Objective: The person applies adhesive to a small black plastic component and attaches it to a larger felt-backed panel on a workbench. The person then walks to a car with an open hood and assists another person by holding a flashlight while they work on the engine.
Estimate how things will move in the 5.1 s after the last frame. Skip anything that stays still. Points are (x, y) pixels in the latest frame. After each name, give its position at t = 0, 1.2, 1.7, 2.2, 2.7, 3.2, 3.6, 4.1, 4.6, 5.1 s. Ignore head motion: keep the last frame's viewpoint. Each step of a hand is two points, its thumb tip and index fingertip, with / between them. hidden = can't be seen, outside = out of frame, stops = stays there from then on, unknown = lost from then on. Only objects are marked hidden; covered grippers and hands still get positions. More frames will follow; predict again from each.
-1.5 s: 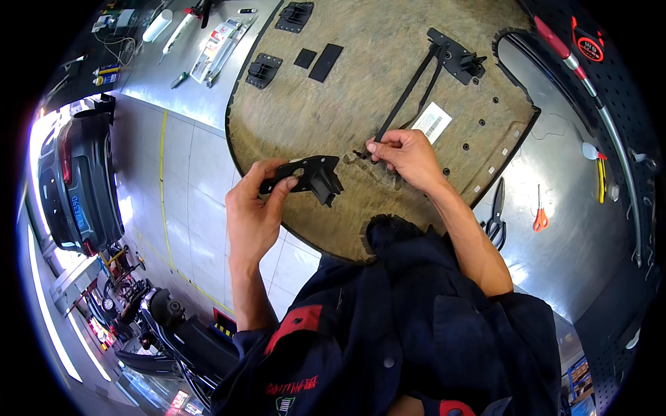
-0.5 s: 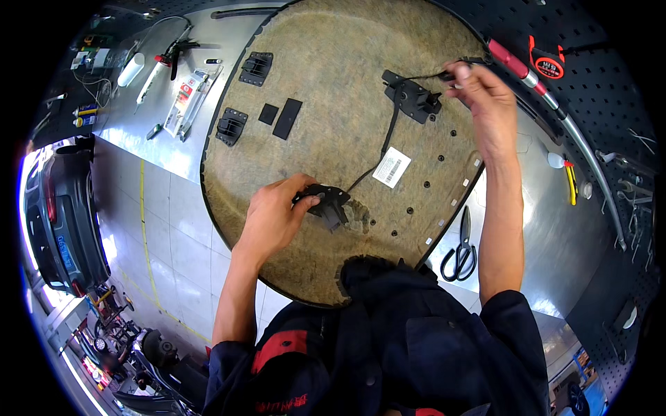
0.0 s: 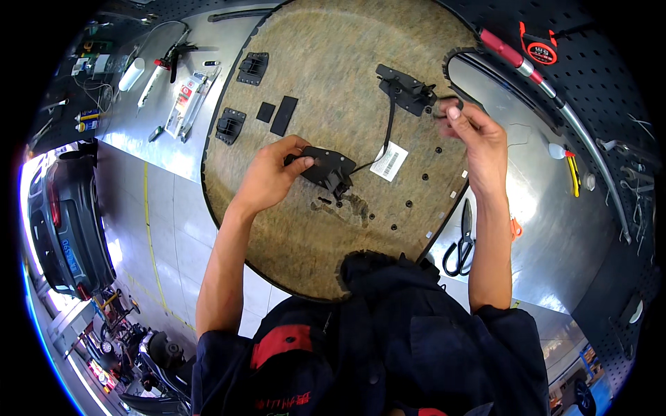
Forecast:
black plastic bracket with felt residue: (325, 168) (316, 164) (322, 166) (324, 168) (325, 173) (339, 202) (343, 205) (346, 212) (353, 206) (354, 275)
thin black strap with bent end: (386, 140) (376, 158) (381, 152) (377, 134) (396, 109) (505, 178) (502, 213) stops
flat black elastic strap: (429, 98) (370, 140) stops
left hand: (309, 162)/(306, 151) (295, 159)/(290, 148) (296, 161)/(295, 149) (297, 164)/(296, 151) (302, 168)/(301, 155) (314, 194)/(316, 180) (323, 197)/(322, 182) (326, 208)/(322, 194) (320, 206)/(323, 187) (318, 270)/(319, 267)
right hand: (451, 109)/(440, 110) (394, 124)/(401, 121) (391, 99)/(397, 106) (398, 77)/(394, 87) (432, 52)/(440, 54) (549, 194)/(547, 185) (518, 237)/(528, 232) (350, 246)/(361, 220) (356, 243)/(367, 227) (384, 290)/(390, 276)

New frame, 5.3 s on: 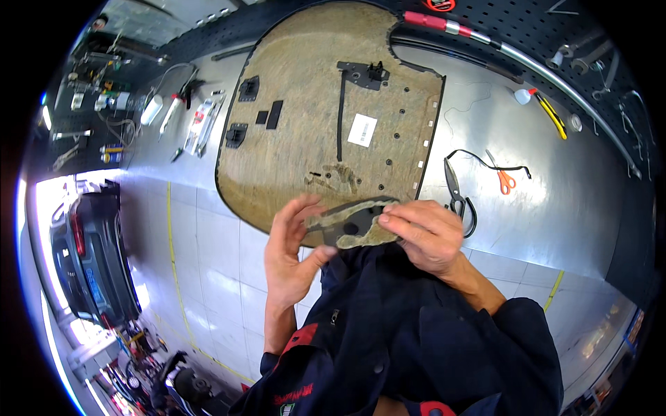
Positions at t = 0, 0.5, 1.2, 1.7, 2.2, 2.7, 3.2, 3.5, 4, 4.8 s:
black plastic bracket with felt residue: (352, 225) (379, 232) (393, 229) (391, 228) (375, 235) (335, 183) (339, 183) (340, 184) (340, 185) (334, 181)
left hand: (335, 248)/(313, 207) (388, 278)/(339, 212) (402, 279)/(354, 211) (401, 276)/(353, 209) (345, 238)/(338, 227) (317, 180)/(313, 180) (322, 186)/(304, 184) (323, 185)/(303, 185) (320, 186)/(301, 186) (305, 191)/(300, 188)
right hand: (390, 232)/(384, 217) (424, 219)/(427, 220) (437, 227)/(451, 229) (430, 226)/(445, 225) (398, 229)/(398, 223) (355, 202)/(353, 174) (359, 194)/(351, 180) (360, 194)/(351, 181) (387, 179)/(384, 163) (509, 103)/(511, 103)

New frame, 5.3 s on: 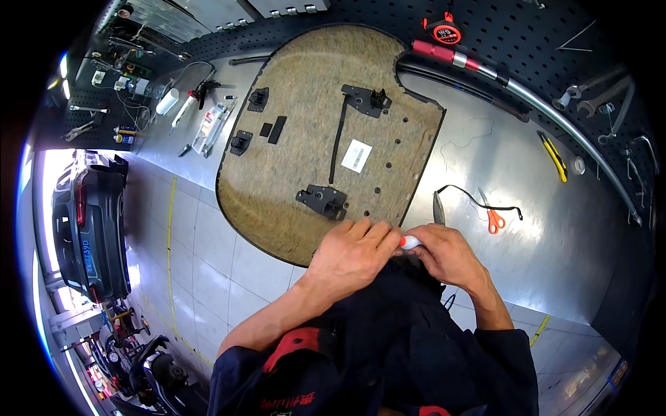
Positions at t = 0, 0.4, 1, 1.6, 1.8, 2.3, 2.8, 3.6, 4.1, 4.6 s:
small white glue bottle: (412, 242) (405, 236) (425, 216) (439, 201) (447, 202) (445, 189) (443, 190) (452, 190) (434, 183) (435, 200)
red glue bottle cap: (402, 242) (395, 235) (413, 213) (427, 194) (437, 196) (437, 184) (434, 187) (447, 184) hidden hidden
left hand: (393, 249)/(389, 239) (396, 239)/(380, 236) (407, 223)/(396, 216) (367, 120)/(379, 79) (363, 123)/(380, 95) (366, 123)/(377, 97) (374, 118)/(378, 100) (343, 117)/(344, 94) (410, 189)/(423, 167) (426, 209)/(416, 200)
right hand: (413, 250)/(411, 239) (410, 245)/(406, 233) (423, 227)/(425, 216) (433, 213)/(438, 201) (439, 212)/(444, 200) (438, 201)/(443, 190) (436, 202)/(440, 189) (443, 198)/(447, 185) (433, 195)/(437, 184) (437, 209)/(440, 202)

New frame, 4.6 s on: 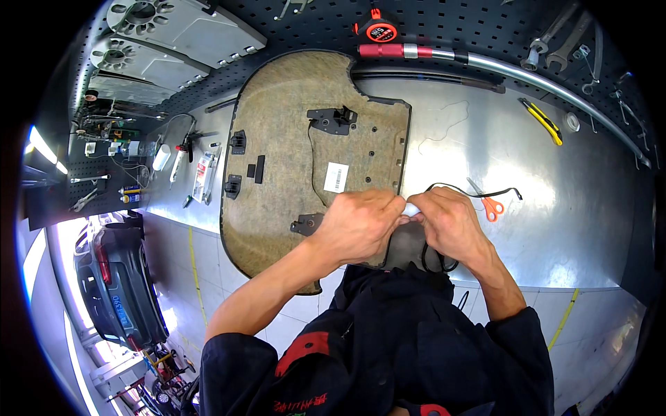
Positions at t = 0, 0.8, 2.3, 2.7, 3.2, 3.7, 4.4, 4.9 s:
black plastic bracket with felt residue: (307, 224) hidden (270, 226) (242, 247) (268, 246) (278, 233) (276, 245) (274, 248)
small white glue bottle: (411, 209) (460, 187) (385, 230) (349, 227) (303, 245) (264, 244) (253, 233) (252, 242)
red glue bottle cap: hidden (422, 149) (455, 150) stops
left hand: (403, 221)/(390, 215) (419, 155)/(430, 143) (268, 245)/(268, 217) (244, 269)/(232, 239) (276, 273)/(261, 240) (292, 257)/(278, 219) (293, 266)/(280, 222) (291, 268)/(279, 225)
right hand: (419, 215)/(419, 208) (458, 197)/(459, 183) (376, 236)/(385, 219) (343, 235)/(349, 217) (303, 256)/(301, 228) (274, 249)/(252, 232) (259, 241)/(243, 222) (257, 249)/(243, 227)

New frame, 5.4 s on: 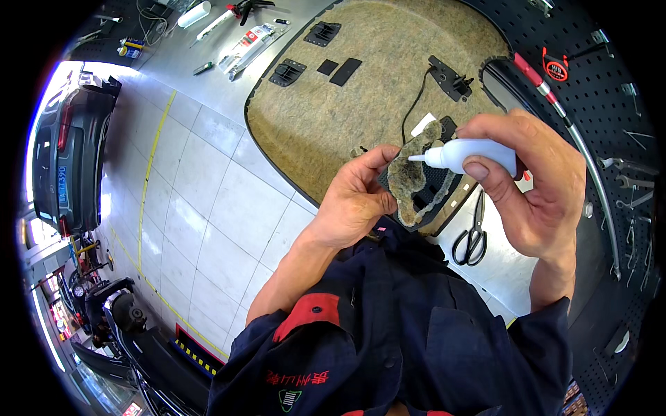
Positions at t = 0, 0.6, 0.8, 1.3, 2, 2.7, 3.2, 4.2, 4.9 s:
black plastic bracket with felt residue: (420, 175) (419, 179) (420, 178) (422, 178) (421, 179) (431, 175) (433, 170) (429, 125) (433, 129)
small white glue bottle: (470, 156) (476, 145) (485, 139) (496, 137) (500, 135) (471, 156) (458, 164) (450, 188) (455, 171)
left hand: (401, 206)/(409, 152) (397, 213)/(408, 157) (399, 212)/(409, 156) (404, 213)/(410, 156) (402, 213)/(409, 152) (412, 199)/(426, 141) (418, 191)/(425, 138) (415, 169)/(414, 115) (417, 176)/(419, 118)
right hand: (464, 161)/(467, 126) (472, 146)/(474, 118) (477, 143)/(480, 115) (493, 141)/(494, 109) (492, 139)/(496, 104) (467, 165)/(469, 129) (460, 173)/(457, 140) (483, 208)/(465, 179) (467, 184)/(470, 151)

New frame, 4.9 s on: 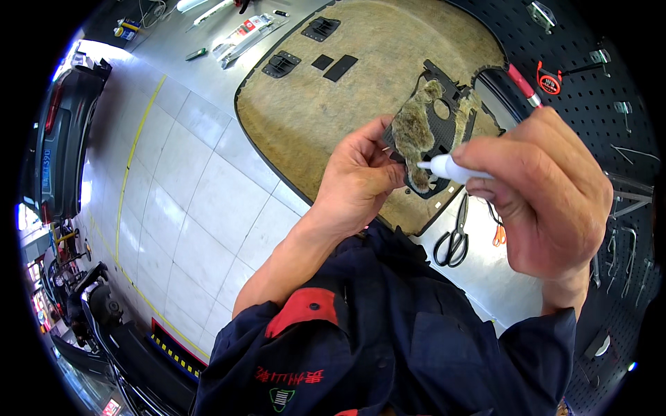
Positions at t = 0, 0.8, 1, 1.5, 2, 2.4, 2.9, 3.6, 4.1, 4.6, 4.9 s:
black plastic bracket with felt residue: (431, 129) (432, 131) (433, 131) (435, 150) (431, 143) (429, 126) (423, 127) (422, 126) (424, 129) (421, 124) (416, 127)
small white glue bottle: (458, 168) (479, 153) (483, 153) (496, 113) (467, 160) (475, 189) (497, 164) (507, 154) (486, 170) (490, 161) (536, 132)
left hand: (411, 174)/(417, 118) (408, 178)/(420, 120) (408, 179)/(420, 119) (417, 182)/(424, 121) (412, 182)/(421, 124) (408, 175)/(414, 104) (402, 176)/(408, 106) (401, 175)/(405, 106) (401, 174)/(404, 103) (400, 172)/(403, 102) (391, 173)/(394, 100)
right hand: (468, 182)/(474, 151) (483, 162)/(485, 129) (483, 161)/(486, 128) (484, 133)/(485, 96) (466, 170)/(474, 129) (485, 199)/(489, 164) (499, 173)/(508, 142) (492, 171)/(505, 131) (477, 185)/(491, 142) (502, 184)/(517, 142) (532, 157)/(546, 120)

